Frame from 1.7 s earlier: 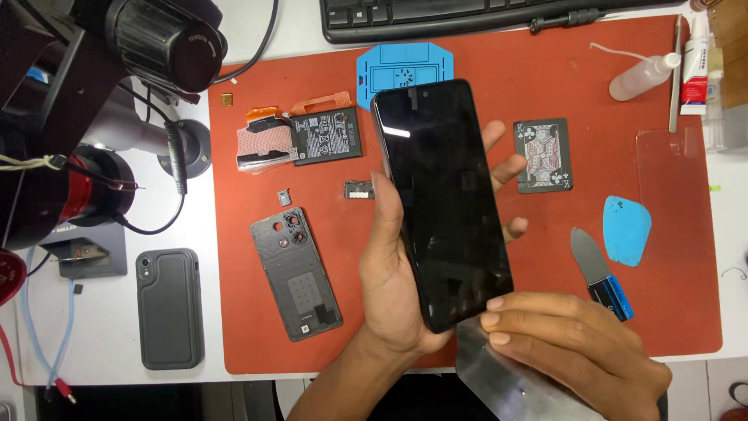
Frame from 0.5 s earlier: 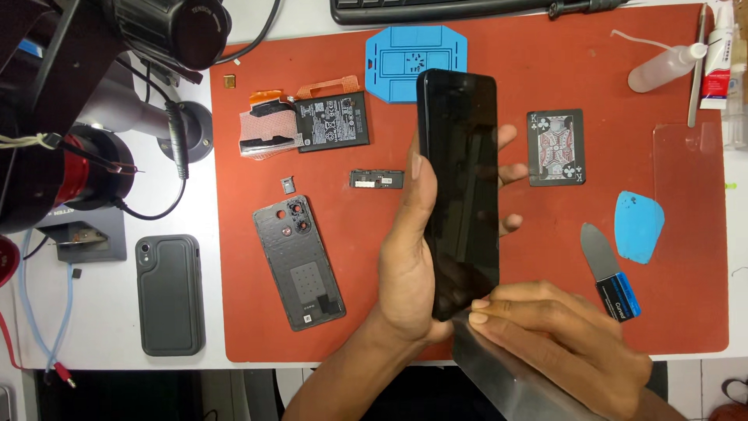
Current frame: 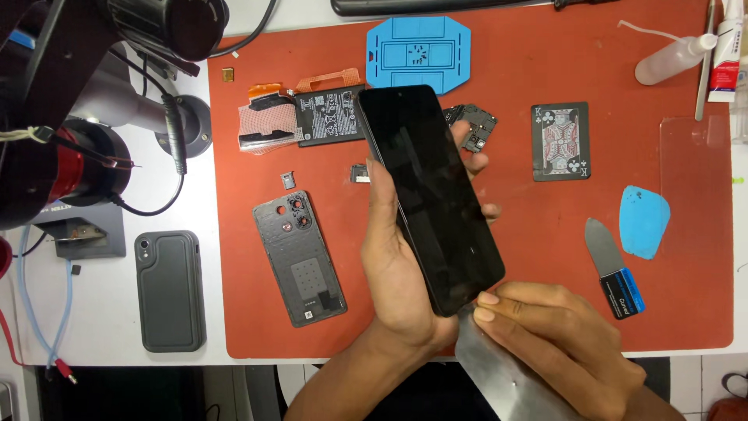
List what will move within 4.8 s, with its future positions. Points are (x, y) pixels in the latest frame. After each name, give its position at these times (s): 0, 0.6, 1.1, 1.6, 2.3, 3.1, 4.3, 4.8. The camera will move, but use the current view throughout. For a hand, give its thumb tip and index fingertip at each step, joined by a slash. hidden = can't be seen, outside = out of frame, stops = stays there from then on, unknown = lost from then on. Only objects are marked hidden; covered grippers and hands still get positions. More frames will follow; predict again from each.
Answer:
black smartphone: (432, 196) (471, 197) (468, 198) (435, 205) (421, 208) (420, 189) (423, 225) (435, 251)
thin metal pry sheet with hologram sticker: (510, 380) (531, 382) (515, 390) (497, 396) (492, 392) (643, 281) (615, 328) (605, 332)
left hand: (370, 166)/(438, 118) (432, 171)/(464, 112) (434, 172)/(476, 121) (389, 178)/(443, 124) (359, 181)/(431, 136) (345, 197)/(416, 159) outside/(413, 366) outside/(422, 334)
right hand: (502, 356)/(484, 304) (472, 334)/(475, 315) (473, 341)/(481, 321) (476, 359)/(467, 329) (478, 335)/(480, 323) (554, 292)/(564, 324) (529, 270)/(528, 275) (537, 265)/(536, 268)

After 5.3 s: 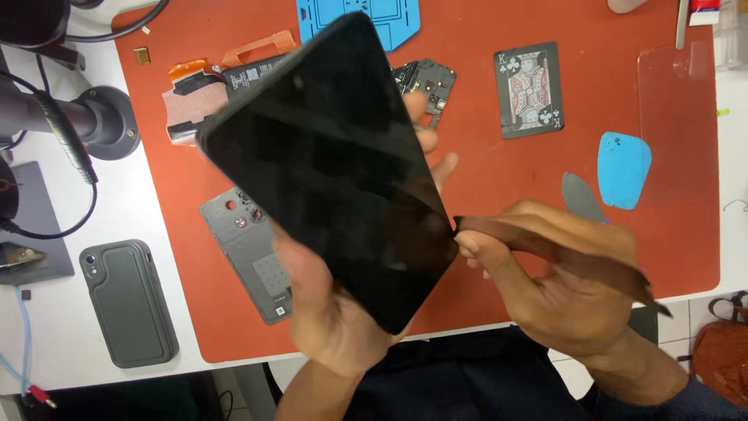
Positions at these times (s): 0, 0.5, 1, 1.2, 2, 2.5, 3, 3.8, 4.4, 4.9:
black smartphone: (341, 175) (377, 162) (383, 162) (379, 162) (378, 166) (379, 165) (376, 165) (343, 165) (394, 203) (418, 248)
thin metal pry sheet with hologram sticker: (561, 254) (550, 182) (558, 170) (557, 170) (552, 158) (554, 157) (534, 144) (537, 184) (494, 203) (479, 178)
left hand: (273, 218)/(343, 90) (305, 142)/(387, 91) (314, 136)/(399, 94) (309, 137)/(399, 93) (312, 129)/(397, 96) (311, 132)/(397, 96) (311, 135)/(385, 100) (279, 181)/(313, 105) (338, 182)/(368, 147) (378, 224)/(398, 195)
right hand: (470, 228)/(469, 235) (471, 212)/(460, 207) (478, 202)/(508, 267) (475, 200)/(516, 264) (467, 199)/(492, 269) (465, 200)/(490, 263) (458, 194)/(484, 257) (478, 201)/(511, 245) (481, 252)/(535, 259) (471, 264)/(503, 207)

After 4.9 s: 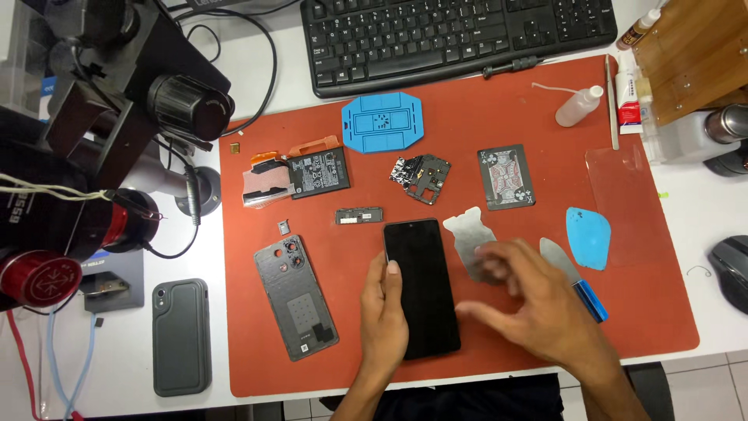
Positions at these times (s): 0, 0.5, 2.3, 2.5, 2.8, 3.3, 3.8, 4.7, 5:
black smartphone: (422, 288) (425, 290) (437, 289) stops
gray hot air gun with hose: hidden hidden outside outside outside (298, 418) (354, 420) (364, 419) (400, 409)
left hand: (391, 263)/(407, 246) (413, 281)/(385, 254) outside outside outside (332, 367)/(309, 370) (400, 372)/(377, 377) (415, 375)/(391, 386) (454, 369)/(429, 378)
right hand: (463, 300)/(486, 256) (428, 316)/(432, 273) unknown

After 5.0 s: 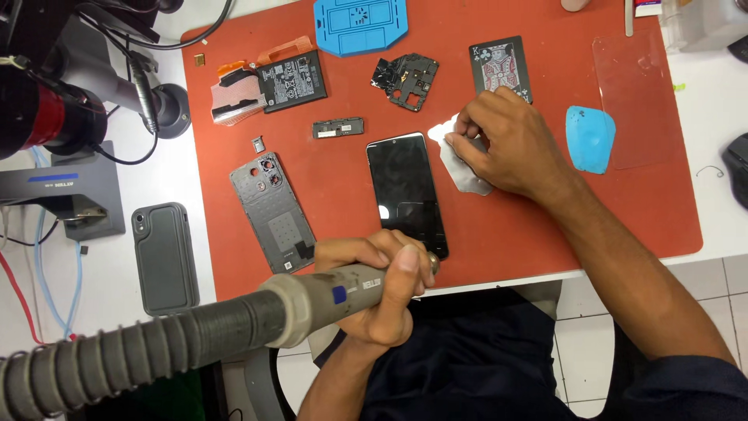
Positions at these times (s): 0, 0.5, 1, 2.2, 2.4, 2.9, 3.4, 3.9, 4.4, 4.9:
black smartphone: (407, 196) (407, 196) (407, 196) (407, 196) (407, 196) (403, 176) (397, 169) stops
gray hot air gun with hose: (345, 292) (362, 253) (346, 175) (275, 111) (252, 122) (239, 161) (255, 184) (260, 193) (265, 205) (280, 222)
black motherboard cover with foil: (404, 81) (404, 81) (404, 81) (404, 81) (404, 81) (404, 81) (404, 81) (404, 81) (420, 67) (464, 8)
left hand: (407, 252)/(377, 261) (422, 206)/(392, 217) (404, 129)/(381, 155) (324, 66)/(302, 91) (304, 79)/(285, 101) (294, 117)/(264, 129) (311, 138)/(291, 160) (312, 149)/(297, 171) (320, 164)/(291, 178) (337, 184)/(309, 193)
right hand: (451, 135)/(466, 137) (452, 136)/(469, 136) (454, 137)/(463, 136) (448, 128)/(460, 129) (431, 189)/(440, 153) (402, 243)/(437, 217) (398, 222)/(418, 206) (425, 104)/(424, 96) (430, 90)/(413, 56) (457, 32)/outside

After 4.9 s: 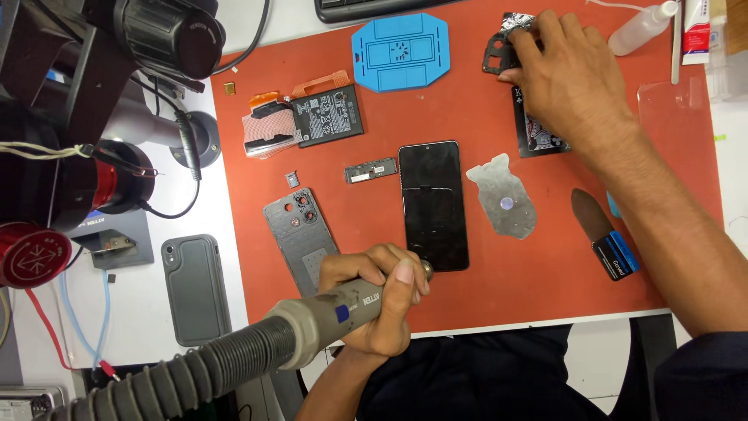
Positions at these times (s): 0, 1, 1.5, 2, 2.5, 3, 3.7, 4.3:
gray hot air gun with hose: (351, 309) (381, 164) (328, 156) (316, 196) (344, 283) (395, 285) (391, 175) (341, 159)
black motherboard cover with foil: (508, 47) (525, 45) (513, 48) stops
left hand: (404, 266)/(378, 279) (444, 122)/(412, 139) (379, 108)/(354, 128) (364, 148)/(338, 170) (390, 239)/(366, 256) (448, 250)/(425, 259) (452, 128)/(420, 145) (390, 106)/(366, 130)
right hand: (500, 71)/(527, 39) (502, 104)/(517, 51) (501, 103)/(517, 58) (500, 103)/(516, 59) (500, 104)/(514, 61) (548, 115)/(548, 51) (544, 87)/(523, 64) (546, 96)/(487, 81)

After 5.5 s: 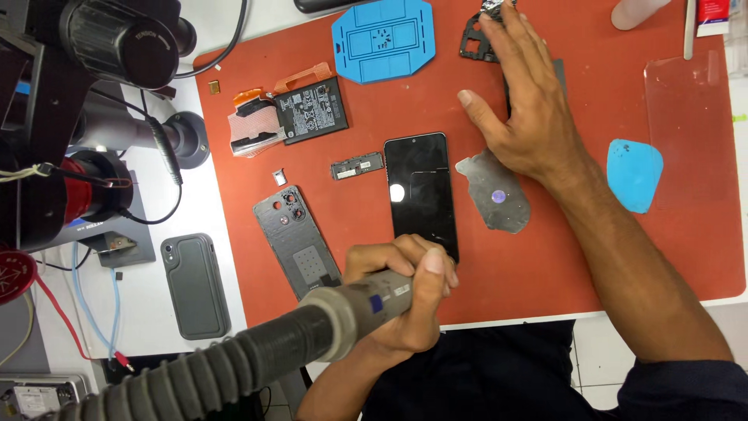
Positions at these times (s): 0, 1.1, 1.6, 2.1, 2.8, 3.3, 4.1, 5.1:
gray hot air gun with hose: (376, 303) (336, 147) (280, 165) (286, 240) (315, 347) (369, 293) (297, 174) outside
left hand: (431, 257)/(405, 267) (395, 93)/(369, 116) (327, 111)/(303, 138) (336, 190)/(309, 213) (366, 290)/(342, 307) (429, 244)/(401, 254) (356, 116)/(322, 139) outside
right hand: (464, 92)/(484, 19) (464, 94)/(484, 25) (462, 97)/(477, 32) (457, 101)/(473, 41) (461, 107)/(466, 53) (461, 107)/(468, 51) (460, 108)/(467, 54) (458, 115)/(458, 58)

